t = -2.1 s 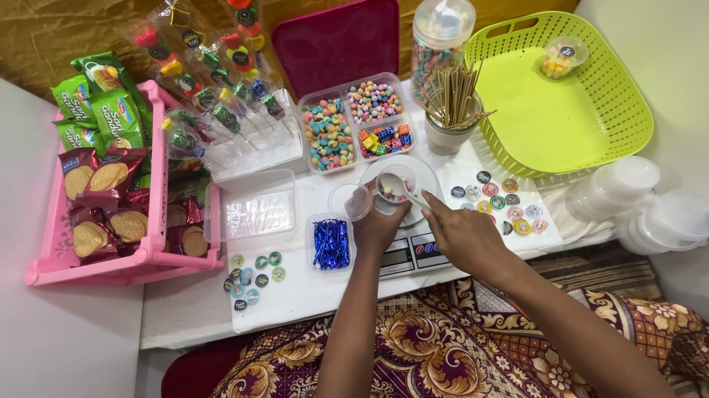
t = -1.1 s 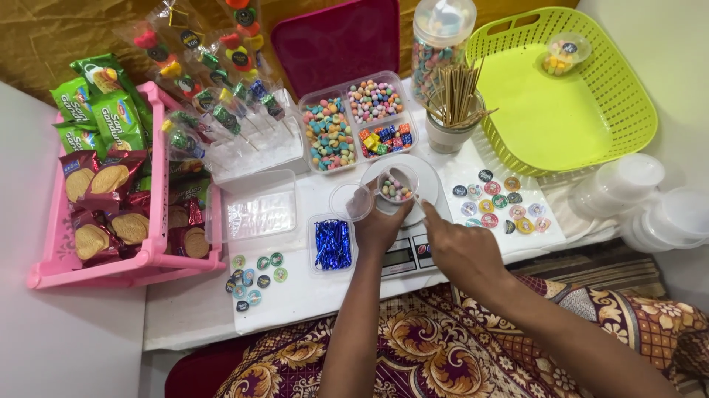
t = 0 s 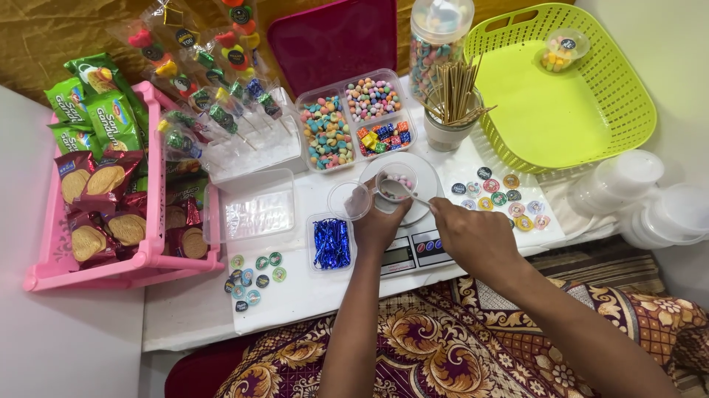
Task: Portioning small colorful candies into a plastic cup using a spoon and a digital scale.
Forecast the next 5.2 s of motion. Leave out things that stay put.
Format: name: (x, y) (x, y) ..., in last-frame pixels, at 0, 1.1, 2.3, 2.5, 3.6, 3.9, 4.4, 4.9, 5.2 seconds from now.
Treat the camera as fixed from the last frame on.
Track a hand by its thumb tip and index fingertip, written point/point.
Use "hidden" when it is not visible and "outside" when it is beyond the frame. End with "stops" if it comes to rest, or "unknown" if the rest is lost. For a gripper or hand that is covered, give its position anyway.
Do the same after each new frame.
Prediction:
clear plastic spoon: (409, 196) (390, 99) (391, 111) (391, 107) (408, 183) (404, 184) (413, 143) (374, 115) (376, 111)
right hand: (438, 207)/(439, 203) (403, 123)/(401, 106) (405, 123)/(399, 127) (407, 120)/(399, 124) (426, 188)/(428, 202) (426, 192)/(432, 208) (431, 161)/(433, 153) (397, 138)/(391, 125) (394, 134)/(390, 121)

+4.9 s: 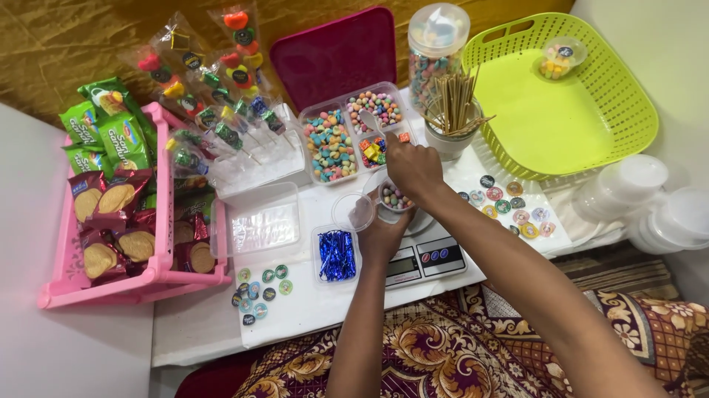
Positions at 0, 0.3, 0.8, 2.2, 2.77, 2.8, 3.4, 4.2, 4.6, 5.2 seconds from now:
clear plastic spoon: (376, 127) (377, 123) (394, 114) (388, 127) (419, 189) (420, 189) (419, 202) (418, 195) (419, 165) (374, 118)
right hand: (399, 149)/(393, 137) (395, 146)/(392, 132) (403, 141)/(402, 124) (405, 139)/(397, 139) (456, 196)/(442, 195) (456, 199)/(442, 197) (439, 215)/(437, 208) (442, 215)/(438, 202) (439, 186)/(439, 174) (396, 135)/(391, 122)

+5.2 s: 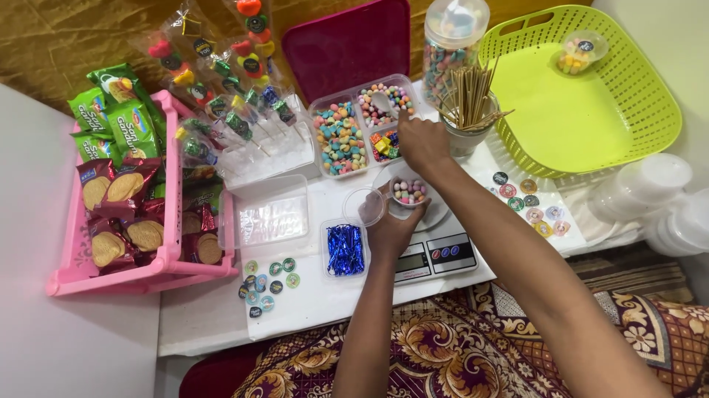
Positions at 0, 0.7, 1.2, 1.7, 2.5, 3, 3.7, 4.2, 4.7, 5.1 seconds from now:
clear plastic spoon: (389, 111) (384, 116) (407, 112) (407, 114) (407, 121) (439, 181) (433, 188) (426, 182) (422, 166) (407, 125)
right hand: (411, 128)/(406, 115) (399, 128)/(396, 124) (421, 135)/(421, 124) (418, 127)/(413, 131) (426, 137)/(419, 136) (472, 196)/(460, 192) (466, 204)/(458, 193) (465, 198)/(454, 185) (458, 186)/(453, 174) (427, 145)/(424, 132)

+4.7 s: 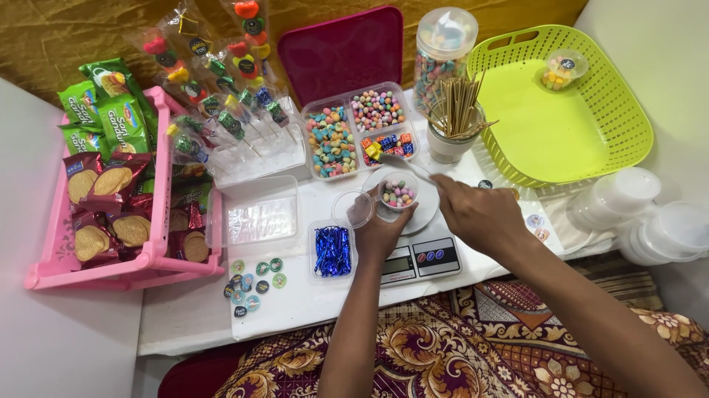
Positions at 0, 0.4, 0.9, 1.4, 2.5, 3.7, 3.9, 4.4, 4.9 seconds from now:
clear plastic spoon: (411, 169) (396, 129) (392, 111) (404, 119) (402, 121) (425, 183) (427, 192) (425, 195) (428, 166)
right hand: (445, 190)/(440, 178) (416, 149)/(413, 137) (409, 138)/(406, 120) (408, 135)/(411, 124) (415, 134)/(412, 135) (460, 197)/(447, 192) (460, 209)/(450, 202) (453, 207)/(447, 198) (453, 184)/(443, 172)

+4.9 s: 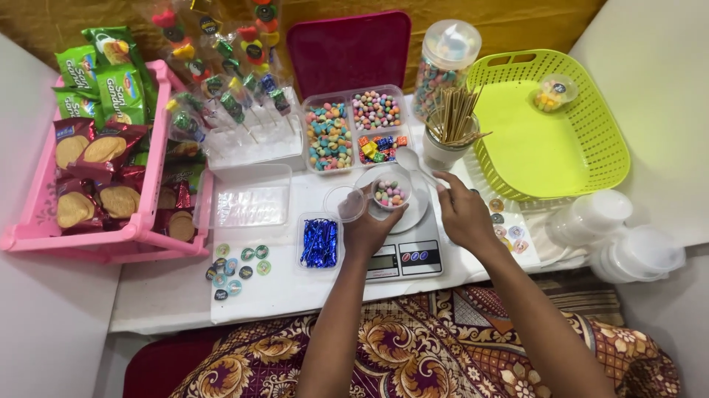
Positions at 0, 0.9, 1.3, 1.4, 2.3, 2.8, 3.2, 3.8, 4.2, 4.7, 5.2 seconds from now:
clear plastic spoon: (420, 169) (395, 127) (390, 123) (389, 122) (397, 139) (411, 193) (404, 197) (416, 196) (412, 189) (430, 181) (446, 180)
left hand: (405, 210)/(379, 183) (402, 208)/(378, 184) (404, 208)/(379, 183) (404, 209)/(379, 183) (404, 207)/(377, 182) (404, 210)/(379, 184) (404, 209)/(377, 185) (405, 210)/(379, 183) (405, 209)/(379, 183) (405, 211)/(377, 180) (405, 205)/(358, 168)
right hand: (442, 188)/(433, 176) (409, 135)/(404, 133) (398, 128)/(395, 131) (395, 129)/(394, 131) (423, 155)/(409, 152) (441, 208)/(430, 199) (427, 214)/(419, 201) (444, 211)/(435, 200) (443, 208)/(434, 199) (455, 201)/(446, 184) (466, 201)/(459, 183)

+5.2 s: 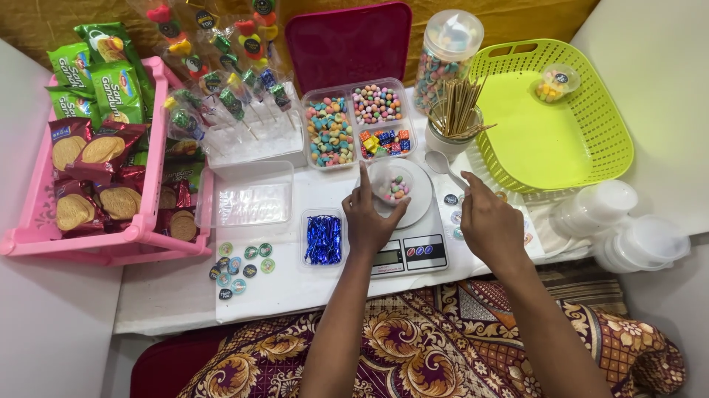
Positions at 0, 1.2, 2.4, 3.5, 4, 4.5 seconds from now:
clear plastic spoon: (451, 174) (441, 203) (445, 185) hidden hidden hidden
left hand: (409, 200)/(362, 162) (405, 206)/(387, 182) stops
right hand: (473, 194)/(464, 177) (448, 233)/(452, 221) (414, 187)/(406, 186) (404, 170)/(406, 181) (412, 181)/(407, 182) (403, 172)/(406, 182)

